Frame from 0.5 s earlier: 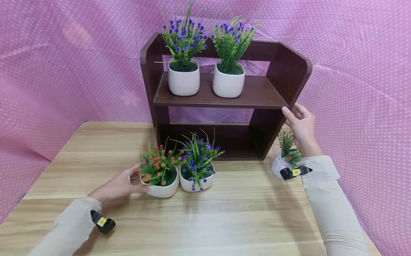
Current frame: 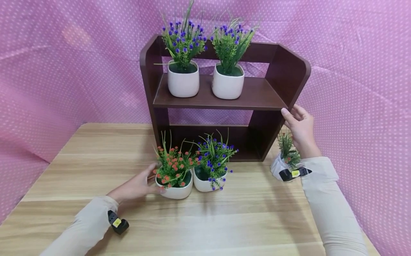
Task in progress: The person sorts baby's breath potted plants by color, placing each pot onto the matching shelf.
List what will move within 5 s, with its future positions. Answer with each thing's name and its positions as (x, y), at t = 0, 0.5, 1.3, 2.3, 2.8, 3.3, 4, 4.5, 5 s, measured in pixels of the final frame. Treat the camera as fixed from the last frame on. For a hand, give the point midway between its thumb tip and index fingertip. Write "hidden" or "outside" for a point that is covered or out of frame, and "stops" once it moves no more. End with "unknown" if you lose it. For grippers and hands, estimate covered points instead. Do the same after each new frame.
orange-flowered plant in smooth white pot: (175, 174) (170, 176) (166, 167) (187, 142) (185, 135) stops
left hand: (160, 176) (153, 178) (154, 176) (180, 149) (180, 144) stops

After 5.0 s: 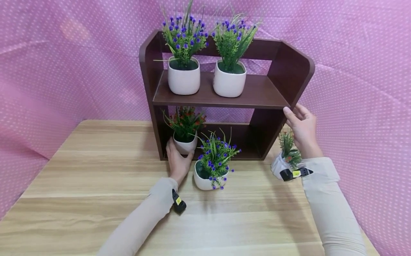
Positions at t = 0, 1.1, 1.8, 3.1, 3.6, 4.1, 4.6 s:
left hand: (180, 143) (188, 154) (188, 152) (181, 164) (191, 169) (199, 169) (199, 170)

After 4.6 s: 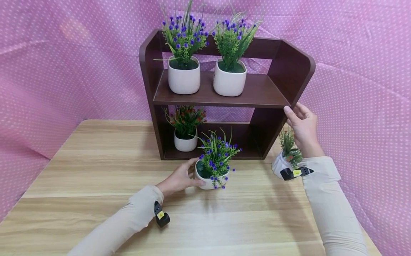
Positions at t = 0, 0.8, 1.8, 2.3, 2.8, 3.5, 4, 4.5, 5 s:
purple-flowered plant in white pot: (214, 164) (211, 162) (221, 138) (237, 120) (255, 95) (274, 67) stops
left hand: (199, 170) (198, 169) (207, 149) (221, 132) (237, 110) (256, 83) (261, 83) (259, 84) (258, 87)

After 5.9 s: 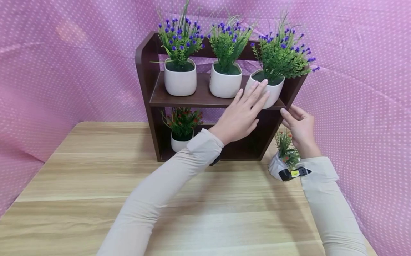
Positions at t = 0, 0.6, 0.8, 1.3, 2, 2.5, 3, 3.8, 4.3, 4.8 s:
purple-flowered plant in white pot: (273, 69) (276, 69) (276, 68) (271, 65) (270, 62) stops
left hand: (261, 106) (262, 101) (263, 99) (269, 95) (269, 90) (268, 91) (266, 90) (242, 95) (206, 102) (168, 106)

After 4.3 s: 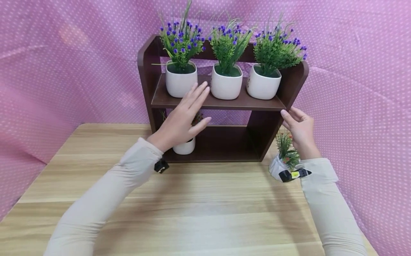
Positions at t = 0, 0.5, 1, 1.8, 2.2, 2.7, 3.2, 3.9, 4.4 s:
left hand: (206, 104) (169, 107) (145, 97) (154, 94) stops
right hand: (279, 108) (279, 108) (280, 108) (280, 108) (285, 110) (312, 128) (325, 156) (296, 171) (288, 165)

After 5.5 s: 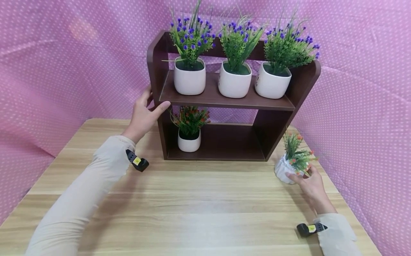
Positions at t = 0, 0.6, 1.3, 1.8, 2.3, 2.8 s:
small orange-flowered plant in ribbed white pot: (291, 161) (290, 164) (263, 165) (245, 153) (240, 141) hidden
right hand: (291, 167) (289, 169) (264, 170) (246, 158) (238, 147) unknown

